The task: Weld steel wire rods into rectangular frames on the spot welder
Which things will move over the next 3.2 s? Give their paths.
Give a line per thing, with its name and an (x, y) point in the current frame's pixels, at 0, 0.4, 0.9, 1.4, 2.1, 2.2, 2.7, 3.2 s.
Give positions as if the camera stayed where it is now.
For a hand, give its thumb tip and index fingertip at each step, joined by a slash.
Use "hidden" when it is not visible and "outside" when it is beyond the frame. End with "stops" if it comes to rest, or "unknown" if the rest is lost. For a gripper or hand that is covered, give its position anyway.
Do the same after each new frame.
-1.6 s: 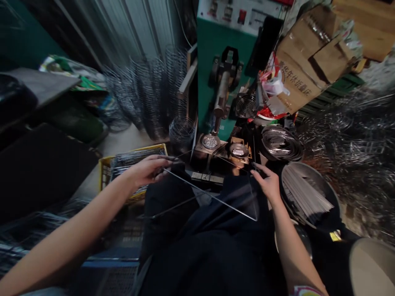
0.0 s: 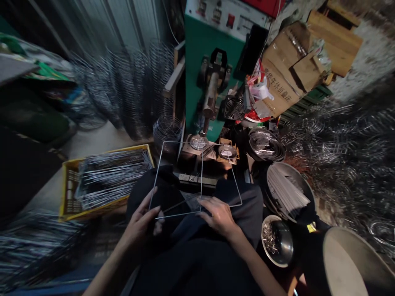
rectangular steel wire frame: (196, 177) (202, 179) (202, 176) (201, 174) (200, 172) (200, 171) (198, 126) (195, 116)
straight steel wire rod: (201, 178) (204, 175) (205, 172) (204, 171) (204, 170) (204, 170) (202, 127) (198, 112)
left hand: (163, 207)/(155, 189) (166, 211)/(159, 191) (166, 209)/(158, 191) (165, 208)/(157, 190) (164, 207)/(157, 188) (164, 207)/(156, 188) (175, 151)/(166, 136) (174, 132)/(165, 120)
right hand: (198, 214)/(195, 201) (204, 221)/(199, 207) (203, 218)/(199, 204) (203, 218)/(198, 204) (204, 214)/(198, 200) (203, 215)/(198, 201) (206, 157)/(208, 144) (209, 138)/(209, 133)

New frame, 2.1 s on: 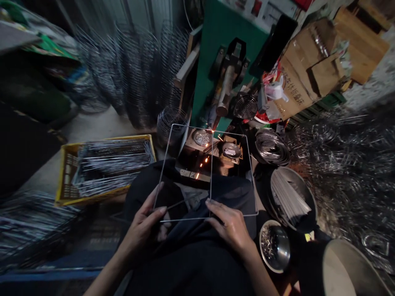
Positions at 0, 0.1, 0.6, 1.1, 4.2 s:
rectangular steel wire frame: (207, 173) (208, 172) (209, 123) (206, 111) hidden
straight steel wire rod: (212, 171) (212, 170) (213, 124) (210, 107) hidden
left hand: (169, 207)/(161, 185) (168, 208)/(160, 185) (183, 148)/(174, 130) (183, 127)/(173, 113) unknown
right hand: (209, 218)/(204, 203) (208, 219)/(204, 203) (214, 157)/(217, 143) (218, 136)/(218, 131) (265, 180)/(265, 181)

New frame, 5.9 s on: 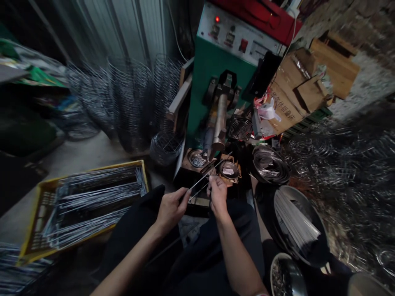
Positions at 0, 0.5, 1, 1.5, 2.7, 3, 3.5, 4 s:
rectangular steel wire frame: (202, 178) (201, 172) (203, 168) (202, 167) (207, 165) (191, 178) (66, 210) (86, 205)
small metal pin: (210, 174) (209, 168) (210, 165) (209, 163) hidden hidden hidden hidden
left hand: (190, 192)/(188, 201) (187, 189)/(187, 197) (189, 185)/(188, 194) (190, 181)/(190, 189) (194, 172)/(195, 178) (188, 189)/(187, 193) outside/(11, 219) (37, 219)/(37, 220)
right hand: (211, 176)/(210, 183) (208, 171)/(207, 175) (210, 168)/(209, 173) (210, 165)/(210, 170) (208, 190)/(208, 198) (188, 236)/(188, 240) (182, 245)/(181, 246) (184, 243)/(183, 243)

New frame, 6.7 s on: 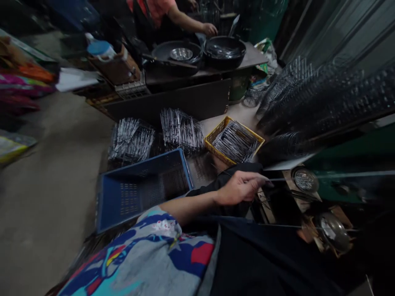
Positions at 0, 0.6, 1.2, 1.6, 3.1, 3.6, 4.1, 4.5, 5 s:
rectangular steel wire frame: (296, 201) (294, 232) (299, 243) (303, 237) (303, 230) (303, 225) (308, 234) (308, 234) (314, 235)
straight steel wire rod: hidden hidden (313, 266) (313, 247) (338, 273) (337, 258) (314, 237) (336, 273) (320, 240)
left hand: (265, 183)/(273, 188) (242, 223)/(252, 209) (262, 222)/(255, 197) (268, 227)/(259, 196) (267, 221)/(259, 191) (264, 217)/(257, 189) (269, 224)/(262, 195) (269, 221)/(261, 194) (271, 223)/(262, 192)

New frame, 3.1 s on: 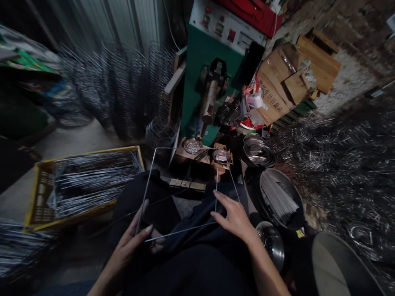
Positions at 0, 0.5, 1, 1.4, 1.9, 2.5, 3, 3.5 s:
rectangular steel wire frame: (190, 191) (187, 188) (194, 189) (195, 189) (196, 186) (198, 180) (199, 179) (197, 129)
straight steel wire rod: (217, 187) (210, 183) (197, 186) (217, 188) (201, 183) (202, 177) (202, 177) (201, 130)
left hand: (158, 226)/(146, 205) (155, 226)/(144, 205) (162, 226)/(152, 204) (161, 223)/(152, 203) (160, 224)/(149, 203) (161, 219)/(151, 199) (161, 217)/(152, 198) (173, 151)/(164, 136)
right hand: (214, 215)/(212, 193) (209, 219)/(206, 194) (195, 226)/(192, 199) (211, 214)/(211, 192) (203, 231)/(197, 205) (206, 226)/(199, 201) (205, 224)/(199, 199) (203, 159)/(206, 144)

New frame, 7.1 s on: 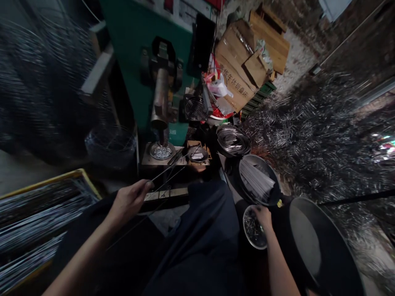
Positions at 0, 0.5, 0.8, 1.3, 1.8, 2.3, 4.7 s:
rectangular steel wire frame: hidden (169, 166) (156, 164) (155, 154) (152, 155) (149, 157) outside
small metal pin: hidden (180, 161) (165, 158) (163, 153) (161, 150) (160, 149) hidden
right hand: (253, 206)/(253, 209) (181, 162)/(183, 168) (165, 158)/(168, 164) (162, 155)/(165, 160) (160, 152)/(165, 158) (160, 150)/(163, 157) (166, 218)/(166, 218)

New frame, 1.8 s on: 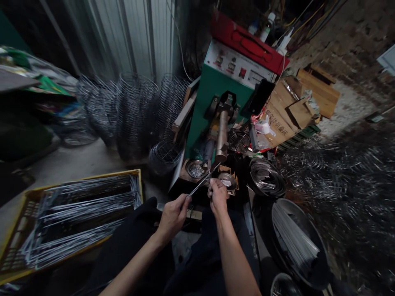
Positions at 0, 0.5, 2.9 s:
rectangular steel wire frame: (204, 179) (201, 181) (78, 217)
left hand: (190, 198)/(189, 206) (190, 195)/(191, 201) (25, 232)/(23, 240)
right hand: (211, 179)/(211, 184) (211, 176)/(210, 183) (196, 247)/(195, 247)

